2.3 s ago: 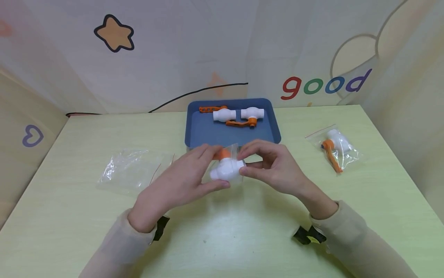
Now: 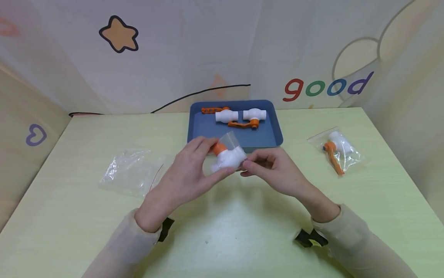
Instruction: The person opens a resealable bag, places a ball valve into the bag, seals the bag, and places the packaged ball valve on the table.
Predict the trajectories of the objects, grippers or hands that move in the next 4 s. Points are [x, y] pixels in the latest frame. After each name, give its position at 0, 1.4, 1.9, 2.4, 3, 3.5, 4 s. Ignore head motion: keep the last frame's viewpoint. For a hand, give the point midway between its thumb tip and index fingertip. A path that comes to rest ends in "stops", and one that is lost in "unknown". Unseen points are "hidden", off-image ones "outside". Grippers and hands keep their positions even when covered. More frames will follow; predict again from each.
white ball valve with orange handle: [228, 158] [239, 160] [244, 164] [250, 166] [246, 169] [241, 171] [238, 168]
clear resealable bag: [225, 158] [236, 161] [240, 166] [246, 166] [244, 172] [239, 172] [237, 169]
left hand: [229, 155] [232, 151] [238, 156] [240, 161] [231, 150] [230, 154] [226, 150]
right hand: [244, 165] [248, 148] [251, 144] [256, 142] [251, 146] [248, 151] [253, 150]

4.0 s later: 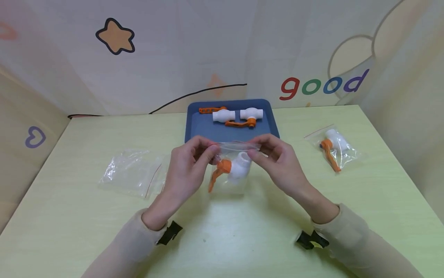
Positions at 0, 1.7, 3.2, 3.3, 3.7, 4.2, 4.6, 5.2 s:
white ball valve with orange handle: [234, 167] [239, 170] [239, 175] [239, 175] [238, 175] [238, 174] [237, 173] [232, 164]
clear resealable bag: [233, 168] [236, 172] [237, 176] [237, 176] [236, 176] [236, 175] [235, 174] [231, 164]
left hand: [222, 149] [227, 157] [234, 163] [235, 163] [234, 162] [234, 161] [235, 159] [226, 151]
right hand: [249, 148] [246, 158] [241, 164] [241, 164] [243, 163] [245, 161] [244, 160] [249, 152]

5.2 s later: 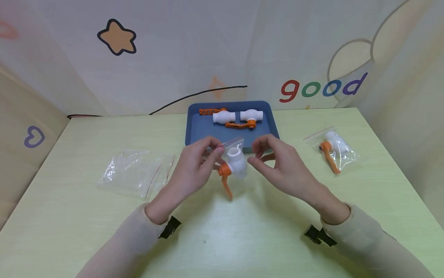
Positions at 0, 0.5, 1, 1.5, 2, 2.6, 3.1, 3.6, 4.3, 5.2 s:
white ball valve with orange handle: [233, 164] [233, 162] [238, 160] [243, 161] [250, 163] [267, 159] [292, 155] [309, 156] [310, 156] [313, 149]
clear resealable bag: [232, 164] [232, 162] [236, 159] [241, 159] [249, 160] [265, 157] [289, 154] [305, 156] [307, 156] [309, 149]
left hand: [227, 152] [225, 150] [226, 149] [230, 151] [236, 155] [233, 157] [231, 163] [230, 174] [231, 183] [227, 185]
right hand: [250, 153] [241, 163] [239, 162] [241, 163] [249, 163] [265, 159] [288, 154] [303, 157] [306, 158] [307, 149]

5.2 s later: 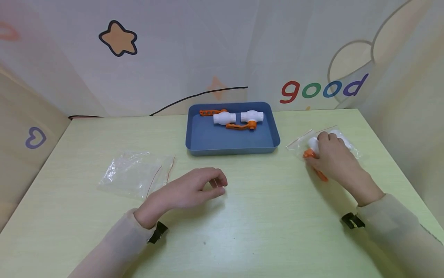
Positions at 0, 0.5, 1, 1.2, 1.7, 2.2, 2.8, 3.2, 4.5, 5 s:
clear resealable bag: [130, 175] [130, 175] [130, 175] [130, 175] [130, 175] [130, 175] [130, 175] [135, 173] [142, 174] [149, 173]
left hand: [227, 186] [223, 183] [218, 182] [215, 180] [202, 177] [185, 178] [164, 178] [158, 180] [162, 176] [170, 173]
right hand: [308, 150] [300, 149] [288, 153] [285, 154] [278, 159] [278, 162] [277, 164] [277, 164] stops

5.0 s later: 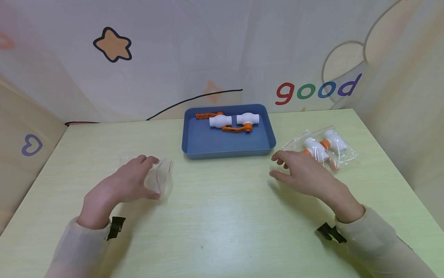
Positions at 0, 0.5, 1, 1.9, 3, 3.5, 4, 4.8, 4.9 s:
clear resealable bag: [143, 178] [151, 178] [166, 179] [190, 183] [208, 188] [210, 188] [212, 185] stops
left hand: [166, 176] [175, 176] [188, 178] [212, 182] [223, 187] [220, 184] [219, 183] [223, 183] [223, 183]
right hand: [270, 167] [265, 167] [256, 171] [237, 182] [234, 184] [235, 179] [229, 185] stops

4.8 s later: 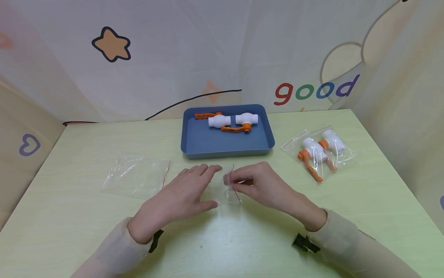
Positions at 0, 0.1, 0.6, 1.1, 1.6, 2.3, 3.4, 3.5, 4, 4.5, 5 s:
clear resealable bag: [214, 185] [214, 185] [214, 183] [213, 182] stops
left hand: [222, 183] [222, 183] [223, 182] [217, 182] [213, 180] [222, 178] [217, 176] [217, 176] [219, 178] stops
right hand: [228, 183] [228, 184] [227, 185] [227, 180] [228, 178] [228, 181] [247, 154] [248, 151] [247, 139] [246, 135] [245, 130]

